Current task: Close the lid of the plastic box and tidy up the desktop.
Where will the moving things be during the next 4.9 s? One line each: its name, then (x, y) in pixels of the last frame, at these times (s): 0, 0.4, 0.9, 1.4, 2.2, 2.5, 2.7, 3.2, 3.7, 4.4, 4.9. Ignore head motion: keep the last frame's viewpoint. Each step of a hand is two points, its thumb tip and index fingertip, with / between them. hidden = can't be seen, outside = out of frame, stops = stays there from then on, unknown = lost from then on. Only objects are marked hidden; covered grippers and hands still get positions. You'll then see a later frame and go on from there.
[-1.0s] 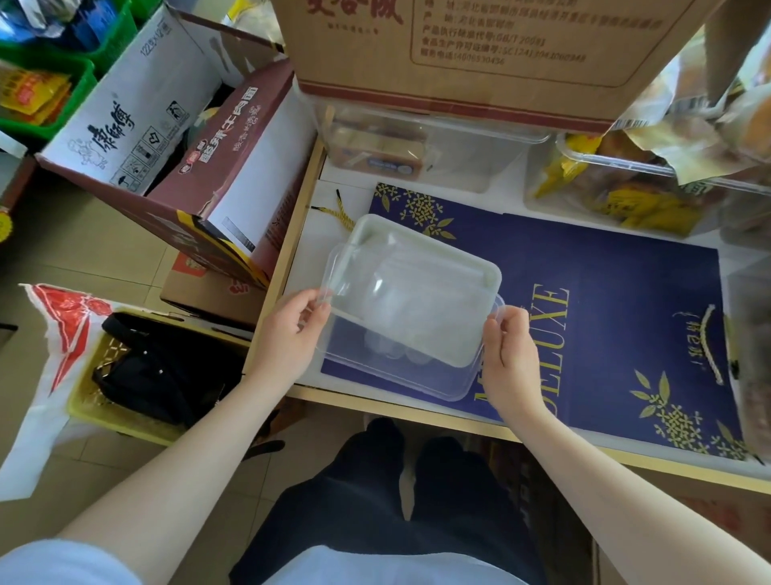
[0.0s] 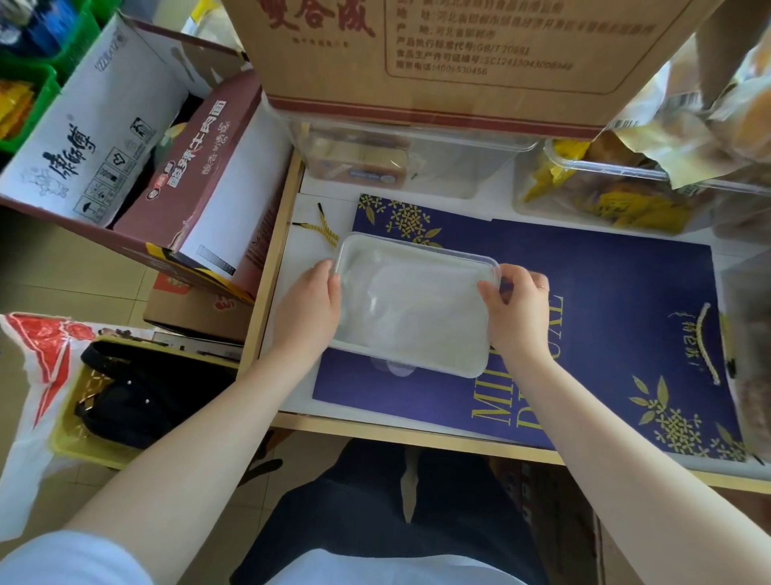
clear plastic lid: (413, 303) (398, 296) (384, 257) (402, 274) (408, 287) (404, 291) (406, 292) (427, 321) (413, 301) (457, 288) (431, 315)
left hand: (333, 270)/(329, 257) (303, 251)/(311, 260) (283, 246)/(299, 253) (308, 249)/(320, 255) (331, 249)/(331, 246) (324, 253)/(331, 252) (323, 249)/(336, 266) (351, 301)/(346, 270) (331, 275)/(326, 253) (389, 349)/(371, 340) (366, 283)/(364, 267)
right hand: (487, 276)/(494, 265) (504, 258)/(474, 260) (383, 355)/(386, 353) (407, 326)/(397, 328) (497, 318)/(487, 313) (486, 299)/(476, 296) (490, 287)/(479, 295) (504, 316)/(492, 319) (489, 305)/(480, 310) (527, 310)/(505, 307) (519, 321)/(500, 323)

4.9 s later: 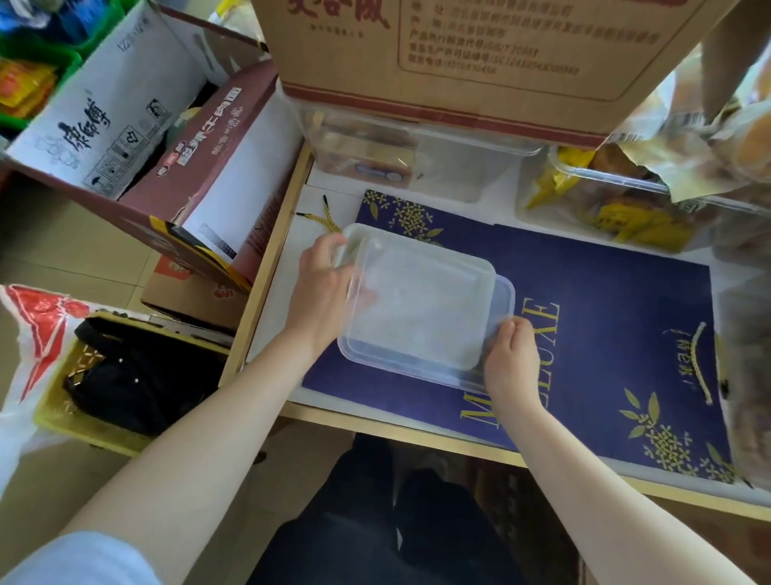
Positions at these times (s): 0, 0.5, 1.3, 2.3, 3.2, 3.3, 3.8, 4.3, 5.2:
clear plastic lid: (426, 312) (417, 292) (409, 296) (407, 311) (424, 355) (428, 344) (418, 292) (418, 296) (412, 271)
white rectangular plastic box: (412, 297) (410, 297) (409, 301) (407, 314) (424, 357) (428, 346) (418, 294) (417, 299) (412, 273)
left hand: (364, 275)/(364, 258) (333, 254)/(344, 256) (350, 238)/(349, 216) (363, 235)/(378, 232) (420, 251)/(397, 260) (415, 246)/(396, 241) (401, 261)/(398, 253) (401, 257)/(391, 209) (404, 231)/(373, 206)
right hand: (513, 324)/(495, 325) (497, 299)/(489, 303) (495, 256)/(489, 249) (486, 277)/(469, 279) (413, 264)/(427, 301) (423, 255)/(441, 291) (504, 190)/(487, 202) (473, 191)/(458, 222) (467, 202)/(457, 254)

